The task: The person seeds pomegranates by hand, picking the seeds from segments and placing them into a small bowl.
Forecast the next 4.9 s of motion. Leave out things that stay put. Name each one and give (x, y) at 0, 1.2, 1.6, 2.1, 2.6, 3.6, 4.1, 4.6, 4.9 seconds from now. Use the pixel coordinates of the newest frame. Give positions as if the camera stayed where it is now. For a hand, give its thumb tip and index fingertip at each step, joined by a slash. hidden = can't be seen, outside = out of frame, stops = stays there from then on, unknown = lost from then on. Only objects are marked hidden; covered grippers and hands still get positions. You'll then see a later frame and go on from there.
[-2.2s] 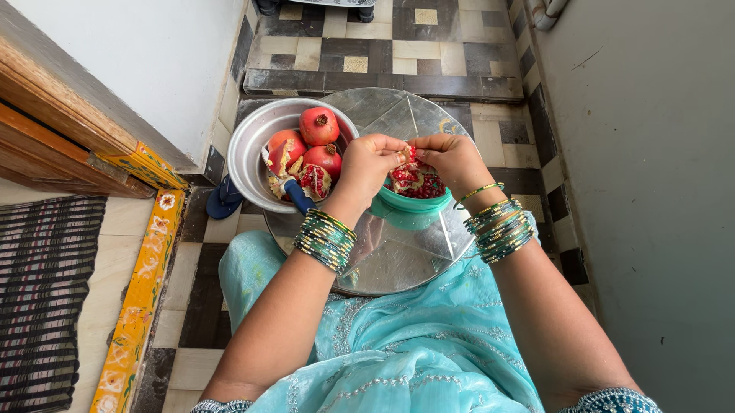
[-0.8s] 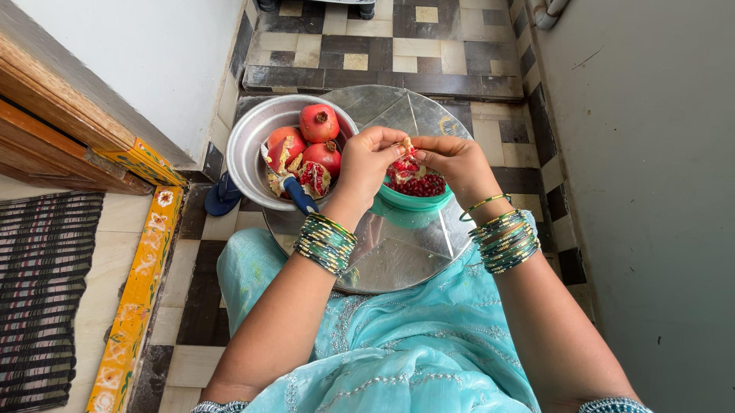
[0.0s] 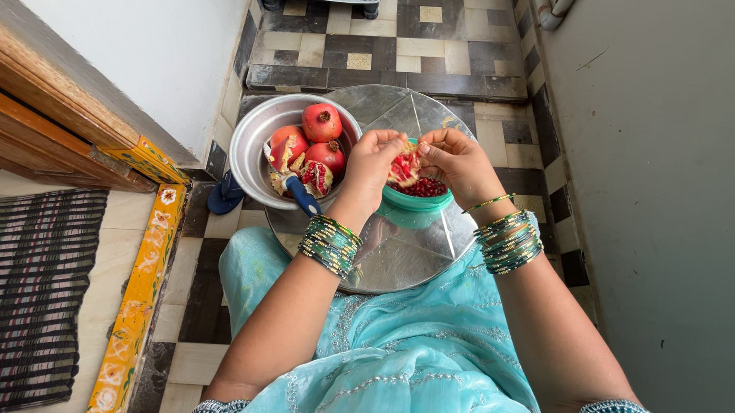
pomegranate segment with yellow pith: (404, 165) (407, 145) (403, 148) (408, 153) (411, 155) (411, 157) (408, 153) stops
left hand: (403, 139)/(401, 133) (400, 148)/(400, 136) (402, 152)/(398, 143) (401, 153)/(402, 144) (402, 150)/(408, 146) (401, 152)/(408, 147) (397, 148)/(406, 143) stops
right hand: (425, 144)/(421, 143) (409, 159)/(412, 142) (407, 164)/(406, 142) (413, 159)/(408, 148) (424, 157)/(413, 150) (423, 153)/(414, 148) (420, 155)/(412, 146) (419, 159)/(418, 146) (432, 159)/(428, 148)

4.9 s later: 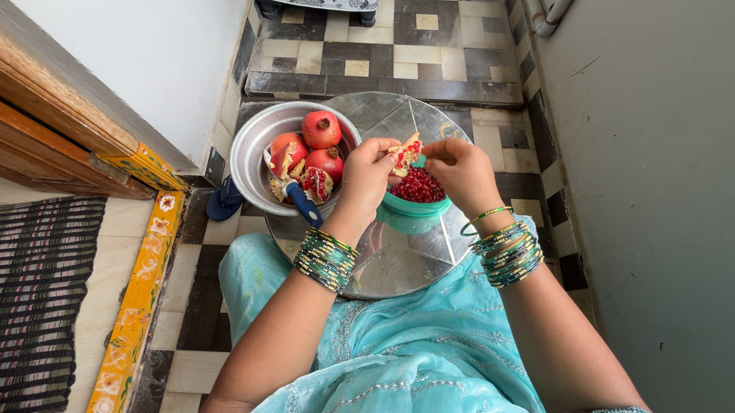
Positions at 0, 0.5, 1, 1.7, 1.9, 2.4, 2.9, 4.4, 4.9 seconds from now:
right hand: (430, 163)/(426, 153) (427, 149)/(417, 148) (429, 150)/(420, 151) (414, 156)/(414, 147) (418, 157)/(415, 148) (420, 157)/(423, 158) (424, 151)/(420, 147) stops

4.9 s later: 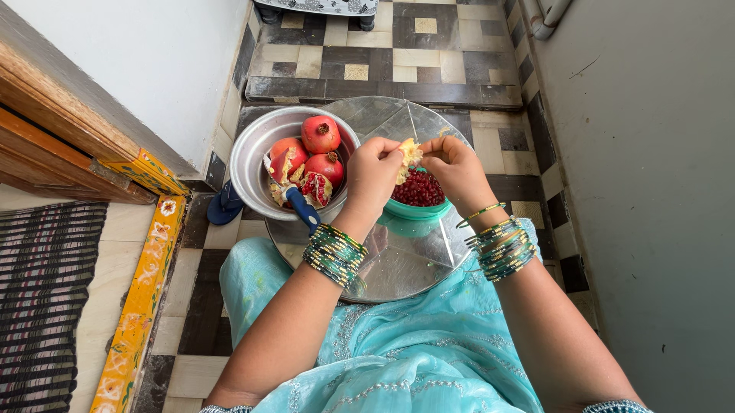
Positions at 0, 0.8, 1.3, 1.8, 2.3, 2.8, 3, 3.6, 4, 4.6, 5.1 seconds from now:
pomegranate segment with yellow pith: (408, 157) (415, 148) (414, 154) (415, 154) (412, 155) (407, 152) (401, 155) (412, 164) (414, 170) (412, 173) (407, 171)
right hand: (424, 158)/(421, 151) (427, 156)/(420, 154) (424, 153)/(418, 159) (431, 158)/(421, 159) (424, 165)/(416, 160) (422, 171)/(415, 156) (427, 177)/(415, 167) (426, 151)/(419, 147) (430, 158)/(418, 153) (435, 159)/(419, 158) (434, 157)/(423, 156)

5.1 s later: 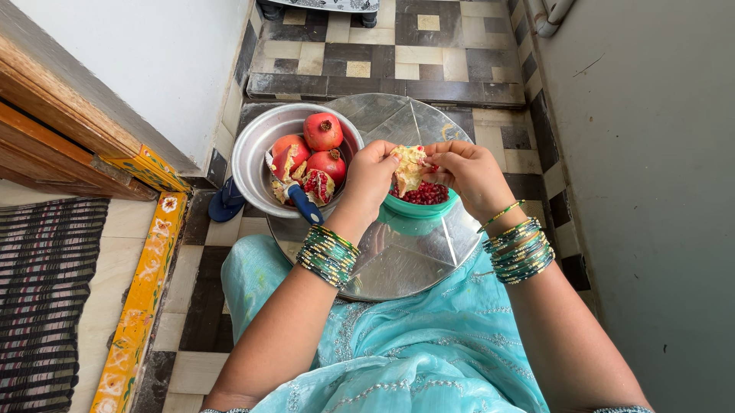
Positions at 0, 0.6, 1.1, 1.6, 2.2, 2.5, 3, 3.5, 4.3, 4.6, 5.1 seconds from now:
pomegranate segment with yellow pith: (409, 168) (409, 169) (409, 169) (411, 169) (411, 165) (413, 165) (403, 158) (274, 145) (265, 169) (262, 178) (262, 178)
pomegranate segment with red rind: (318, 186) (318, 186) (318, 186) (318, 186) (318, 186) (318, 186) (318, 186) (318, 186) (326, 164) (385, 138) (413, 152)
left hand: (398, 155)/(405, 154) (401, 156)/(407, 157) (400, 156)/(406, 156) (402, 156)/(407, 157) (403, 157)/(405, 153) (404, 160)/(406, 155) (392, 153)/(396, 148) (267, 135)/(268, 131) (302, 135)/(301, 128) (378, 135)/(382, 130) (407, 145)/(414, 135)
right hand: (436, 153)/(426, 153) (425, 163)/(424, 156) (426, 162)/(423, 155) (427, 161)/(422, 154) (433, 152)/(426, 154) (430, 153)/(426, 156) (441, 161)/(428, 158) (338, 174)/(341, 148) (341, 163)/(343, 155) (398, 137)/(396, 124) (432, 132)/(420, 127)

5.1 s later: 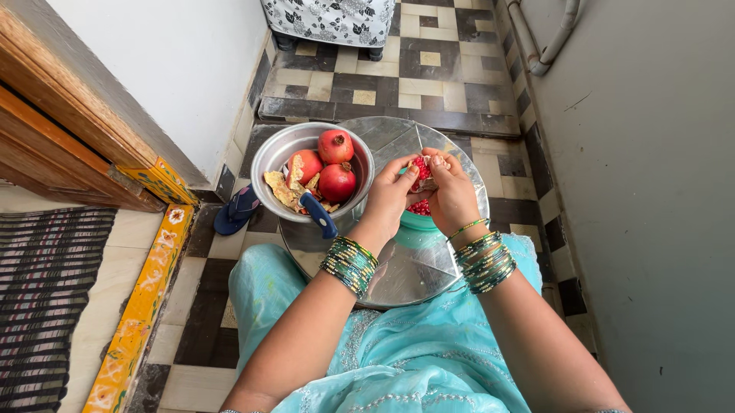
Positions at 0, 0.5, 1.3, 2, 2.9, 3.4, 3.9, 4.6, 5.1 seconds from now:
pomegranate segment with red rind: (420, 174) (426, 174) (421, 183) (435, 182) (431, 182) (428, 183) (427, 184) (428, 186) (419, 175)
chunk of red pomegranate seeds: hidden hidden hidden (404, 172) (408, 176) (407, 176) (403, 177) (358, 194) (325, 205)
left hand: (414, 168)/(420, 159) (412, 170)/(420, 160) (401, 166)/(415, 159) (429, 170)/(412, 166) (422, 185)/(424, 166) (413, 184)/(418, 163) (413, 186)/(417, 165) (361, 192)/(350, 170) (419, 187)/(418, 166)
right hand: (438, 156)/(427, 152) (449, 156)/(431, 153) (433, 188)/(423, 171) (439, 169)/(427, 166) (443, 169)/(431, 167) (432, 171)/(426, 168) (430, 176)/(426, 170) (440, 173)/(428, 172) (440, 182)/(430, 175)

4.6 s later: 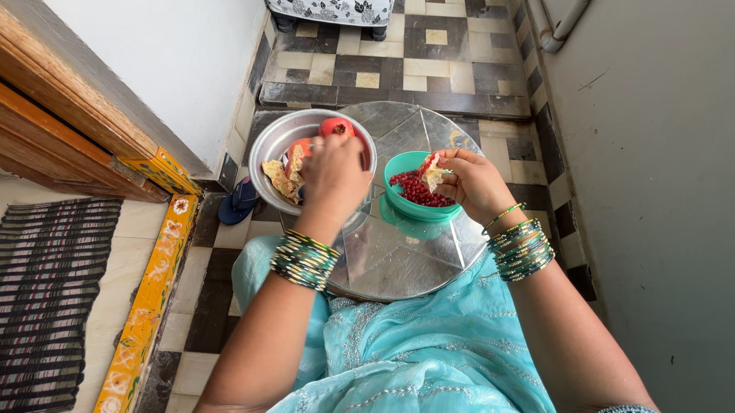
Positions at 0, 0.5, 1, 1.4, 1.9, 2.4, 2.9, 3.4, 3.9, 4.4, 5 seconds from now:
pomegranate segment with red rind: (433, 171) (423, 160) (431, 167) (424, 162) (440, 160) (451, 155) (430, 190) (440, 195) (445, 185) (378, 113) (324, 154)
chunk of red pomegranate seeds: (359, 180) (325, 193) stops
left hand: (363, 179)/(352, 156) (423, 173)/(422, 151) (432, 182)/(427, 165) (423, 173)/(419, 157) (421, 162)/(427, 155) (417, 163)/(422, 151) (425, 165)/(419, 145) (420, 166)/(418, 147) (419, 166)/(419, 151) (415, 171)/(416, 158) (432, 171)/(421, 148)
right hand: (445, 158)/(433, 157) (445, 168)/(435, 161) (433, 171)/(428, 158) (428, 176)/(430, 166) (448, 153)/(445, 155) (462, 156)/(458, 148) (430, 174)/(433, 158) (437, 188)/(432, 152) (456, 181)/(421, 162) (384, 100)/(375, 90) (444, 159)/(440, 154)

